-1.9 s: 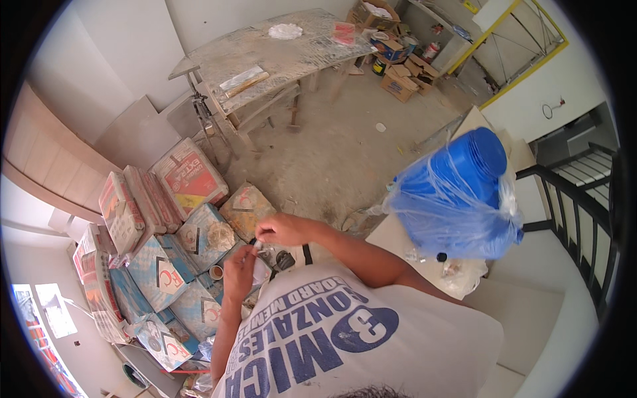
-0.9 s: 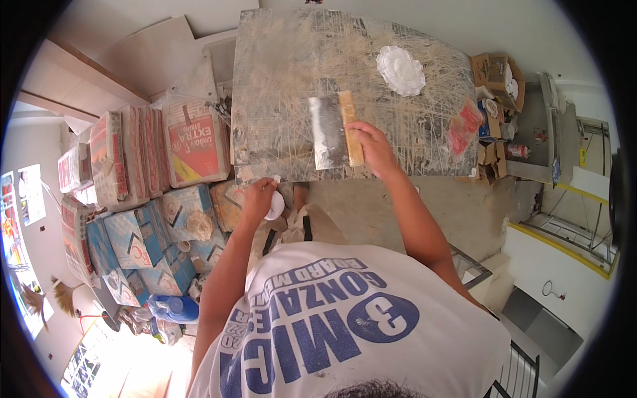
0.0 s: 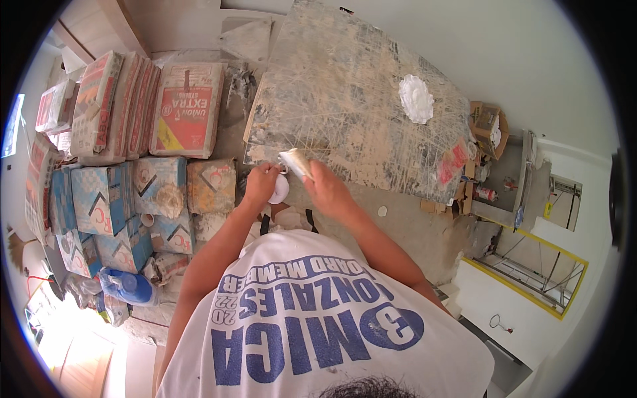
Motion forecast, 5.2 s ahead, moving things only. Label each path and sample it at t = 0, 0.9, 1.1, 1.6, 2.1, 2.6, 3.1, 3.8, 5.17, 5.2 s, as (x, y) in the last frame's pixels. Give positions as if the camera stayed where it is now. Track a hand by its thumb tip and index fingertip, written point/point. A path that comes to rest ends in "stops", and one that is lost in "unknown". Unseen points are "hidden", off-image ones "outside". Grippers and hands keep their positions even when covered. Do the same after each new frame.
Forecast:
wide metal scraper with wooden handle: (296, 162) (279, 171) (276, 167) (279, 174) (275, 164) (276, 165) (287, 175) (282, 165) (345, 138) (345, 138)
white cloth pouch with string: (279, 188) (282, 190) (282, 189) (285, 188) (287, 187) (288, 186) (287, 185) (286, 185) (152, 315) (147, 324)
left hand: (278, 167)/(278, 170) (279, 169)/(278, 173) (280, 169)/(279, 173) (281, 167)/(281, 172) (281, 168)/(282, 172) (281, 165)/(280, 169) (281, 166)/(281, 169) (279, 165)/(280, 169) (97, 299)/(105, 281) (88, 306)/(94, 288)
right hand: (306, 179)/(312, 169) (295, 189)/(299, 178) (292, 188)/(297, 177) (296, 188)/(303, 181) (292, 181)/(300, 175) (292, 183)/(300, 179) (299, 186)/(307, 182) (294, 181)/(302, 176) (296, 216)/(279, 216) (301, 215)/(284, 215)

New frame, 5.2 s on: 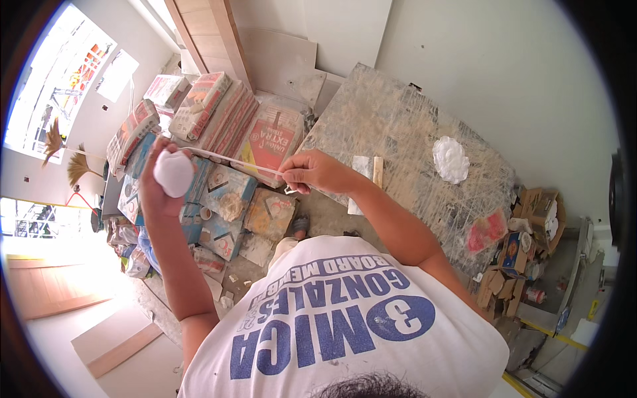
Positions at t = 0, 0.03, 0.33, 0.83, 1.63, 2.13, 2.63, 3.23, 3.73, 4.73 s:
white cloth pouch with string: (173, 172) (166, 174) (187, 187) (285, 209) (295, 195) (301, 187) (300, 188) (286, 192) (287, 209) (279, 197)
left hand: (157, 145)/(167, 143) (149, 146)/(159, 143) (174, 161)/(164, 153) (290, 196)/(291, 188) (294, 193)/(294, 189) (294, 182)/(294, 179) (293, 185)/(294, 180) (289, 180)/(289, 175) (291, 188)/(292, 190) (262, 175)/(276, 178)
right hand: (284, 176)/(277, 180) (287, 178)/(281, 181) (299, 181)/(294, 182) (300, 187)/(301, 184) (307, 188)/(310, 185) (310, 178)/(310, 180) (309, 176)/(306, 178) (306, 172)/(302, 165) (321, 157)/(318, 155) (276, 213)/(267, 180)

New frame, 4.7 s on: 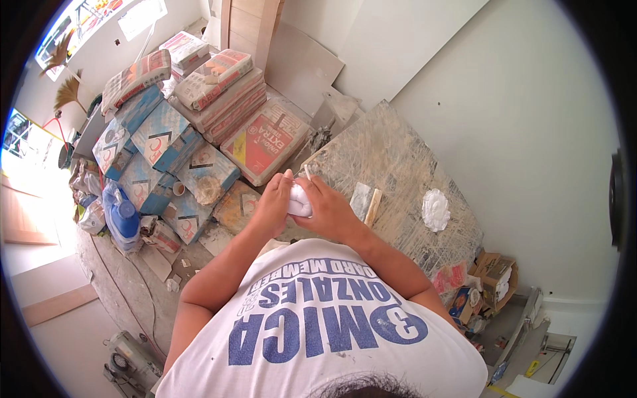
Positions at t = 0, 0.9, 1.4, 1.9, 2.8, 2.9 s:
white cloth pouch with string: (299, 200) (314, 155) (347, 158) (361, 148) (321, 169) (317, 163)
left hand: (287, 173)/(297, 180) (304, 133)/(304, 142) (339, 128)/(348, 139) (370, 154)/(360, 141) (291, 135)/(328, 154) (288, 122)/(326, 143)
right hand: (294, 215)/(298, 180) (326, 190)/(314, 174) (353, 133)/(350, 124) (377, 125)/(375, 114) (341, 183)/(350, 187) (338, 183)/(344, 187)

